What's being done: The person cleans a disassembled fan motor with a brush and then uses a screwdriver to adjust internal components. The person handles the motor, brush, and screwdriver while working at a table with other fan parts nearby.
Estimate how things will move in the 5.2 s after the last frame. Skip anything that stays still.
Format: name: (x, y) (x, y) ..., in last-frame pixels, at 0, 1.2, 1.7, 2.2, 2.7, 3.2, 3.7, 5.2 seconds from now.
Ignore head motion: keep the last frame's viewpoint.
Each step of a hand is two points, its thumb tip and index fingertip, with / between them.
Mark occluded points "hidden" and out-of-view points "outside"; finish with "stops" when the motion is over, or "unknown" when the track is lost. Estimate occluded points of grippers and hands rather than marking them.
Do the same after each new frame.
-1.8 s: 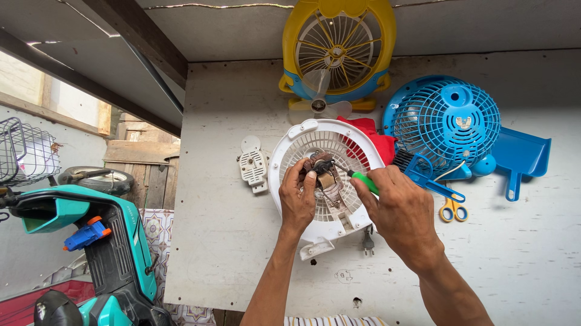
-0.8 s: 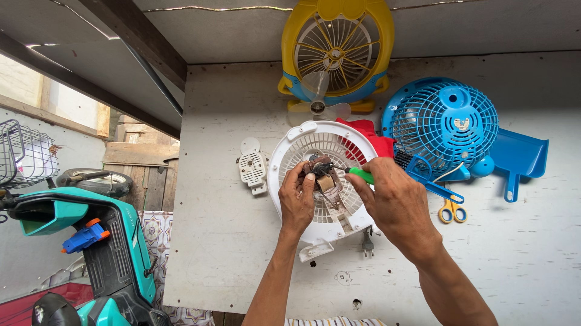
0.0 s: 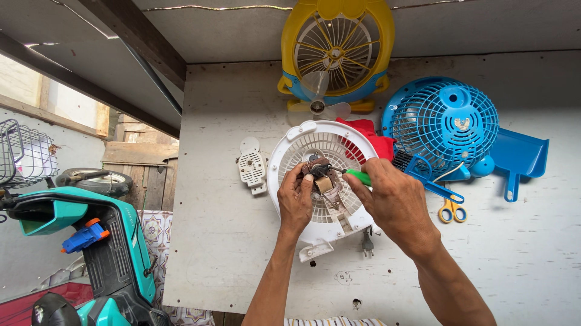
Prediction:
green-handled screwdriver: (352, 173) (353, 171) (350, 172) (351, 171) (350, 173) (348, 174) (350, 177) (335, 151)
right hand: (349, 182)/(365, 178) (347, 177)/(361, 174) (345, 182)/(360, 179) (346, 181)/(357, 163) (346, 183)/(356, 165) (347, 185)/(351, 177) (350, 183)/(357, 172) (328, 173)/(335, 162)

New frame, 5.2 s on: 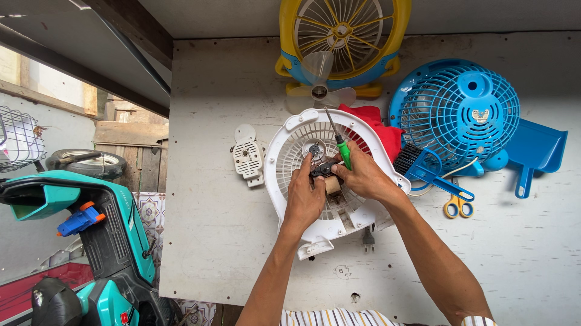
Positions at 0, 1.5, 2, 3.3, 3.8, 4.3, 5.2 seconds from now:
left hand: (320, 179)/(307, 158) (332, 200)/(315, 160) (331, 198)/(317, 161) (334, 200)/(318, 162) (330, 197)/(313, 163) (307, 178)/(307, 165) (302, 175)/(300, 164)
right hand: (332, 168)/(340, 156) (334, 167)/(341, 159) (339, 163)/(345, 158) (339, 167)/(344, 155) (333, 167)/(341, 155) (332, 167)/(341, 157) (324, 158)/(341, 161)

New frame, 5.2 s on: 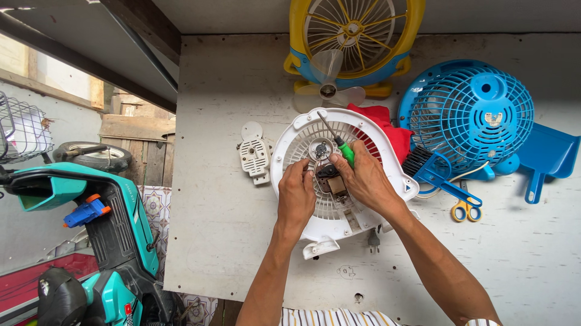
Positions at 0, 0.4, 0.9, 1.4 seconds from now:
green-handled screwdriver: (341, 145) (296, 159) (243, 161) (234, 152)
small fan motor: (331, 179) (319, 180) (303, 181) (303, 181)
left hand: (309, 172)/(307, 161) (262, 182)/(258, 173) (230, 173)/(222, 164) (243, 164)/(234, 150)
right hand: (332, 156)/(349, 159) (294, 167)/(298, 159) (242, 171)/(247, 157) (238, 160)/(239, 149)

